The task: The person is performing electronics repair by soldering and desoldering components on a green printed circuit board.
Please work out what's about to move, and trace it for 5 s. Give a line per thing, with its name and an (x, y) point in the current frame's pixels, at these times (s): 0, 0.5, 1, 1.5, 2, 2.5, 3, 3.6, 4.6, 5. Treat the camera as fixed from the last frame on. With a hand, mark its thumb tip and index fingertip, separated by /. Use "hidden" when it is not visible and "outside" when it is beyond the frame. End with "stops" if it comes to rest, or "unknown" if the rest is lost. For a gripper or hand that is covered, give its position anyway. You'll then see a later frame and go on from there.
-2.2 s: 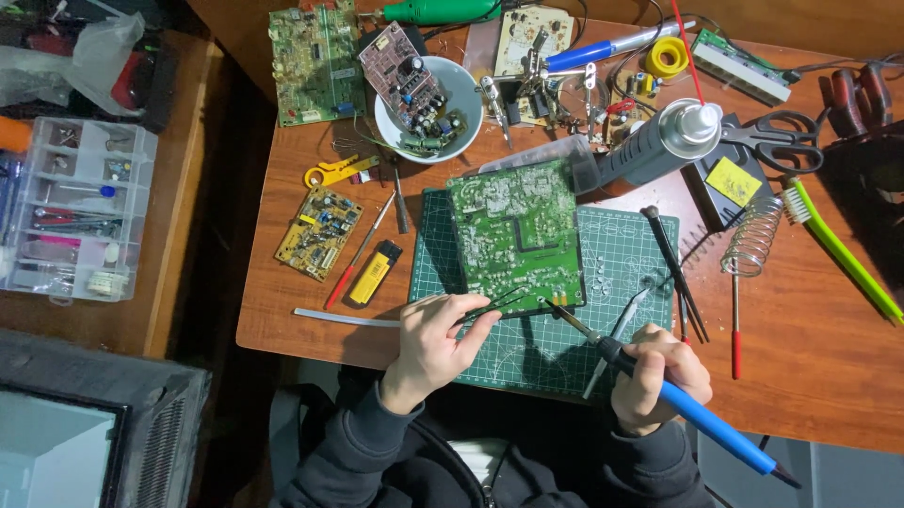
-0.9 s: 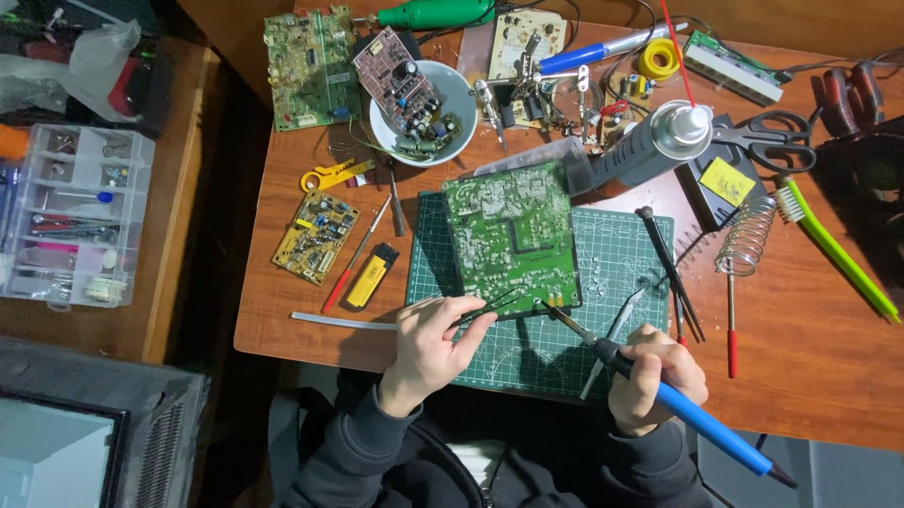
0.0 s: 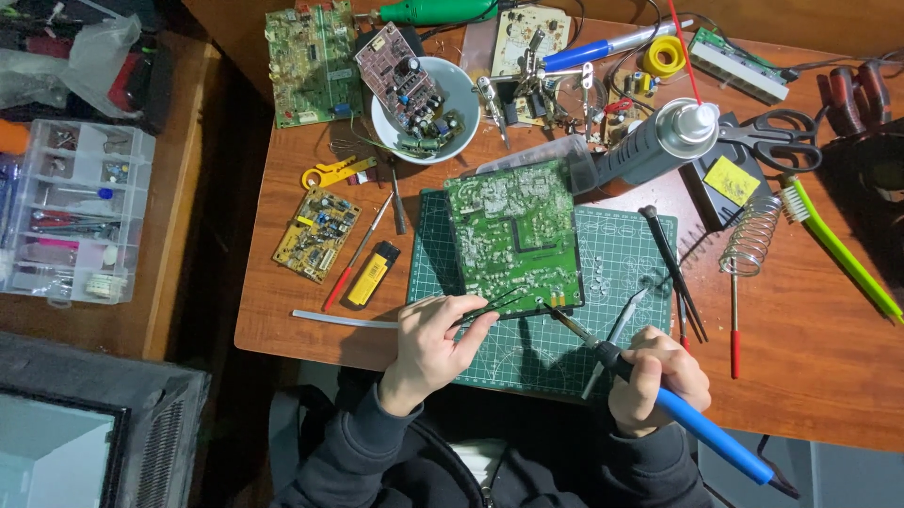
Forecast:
black tweezers: (484, 308) (484, 308) (484, 308) (484, 307) (506, 314) (514, 316) stops
left hand: (494, 316)/(484, 306) (496, 317)/(485, 306) (496, 317)/(485, 306) (495, 316)/(484, 305) (506, 324)/(496, 317) (513, 326)/(503, 322) stops

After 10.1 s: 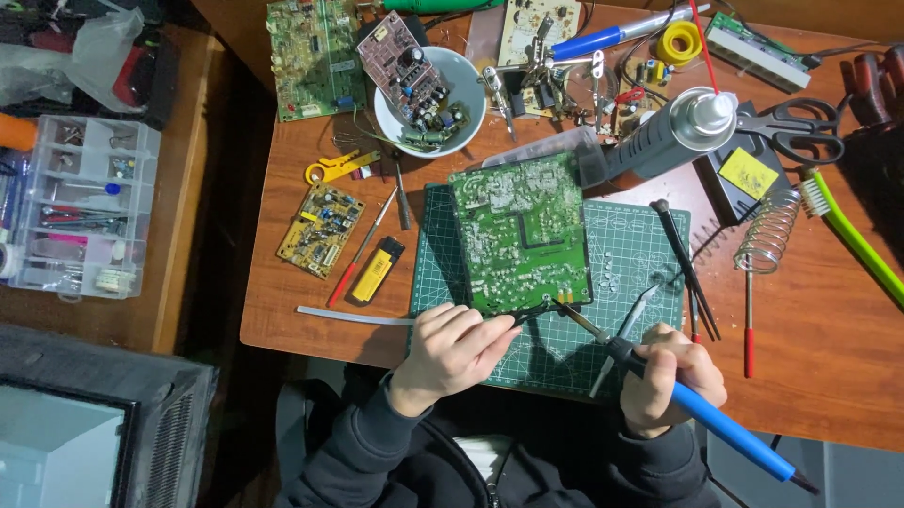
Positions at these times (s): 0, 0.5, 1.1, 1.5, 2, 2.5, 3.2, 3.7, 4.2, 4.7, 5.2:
left hand: (519, 328)/(510, 322) (512, 318)/(501, 310) (511, 326)/(493, 315) (510, 329)/(492, 318) (504, 338)/(479, 333) stops

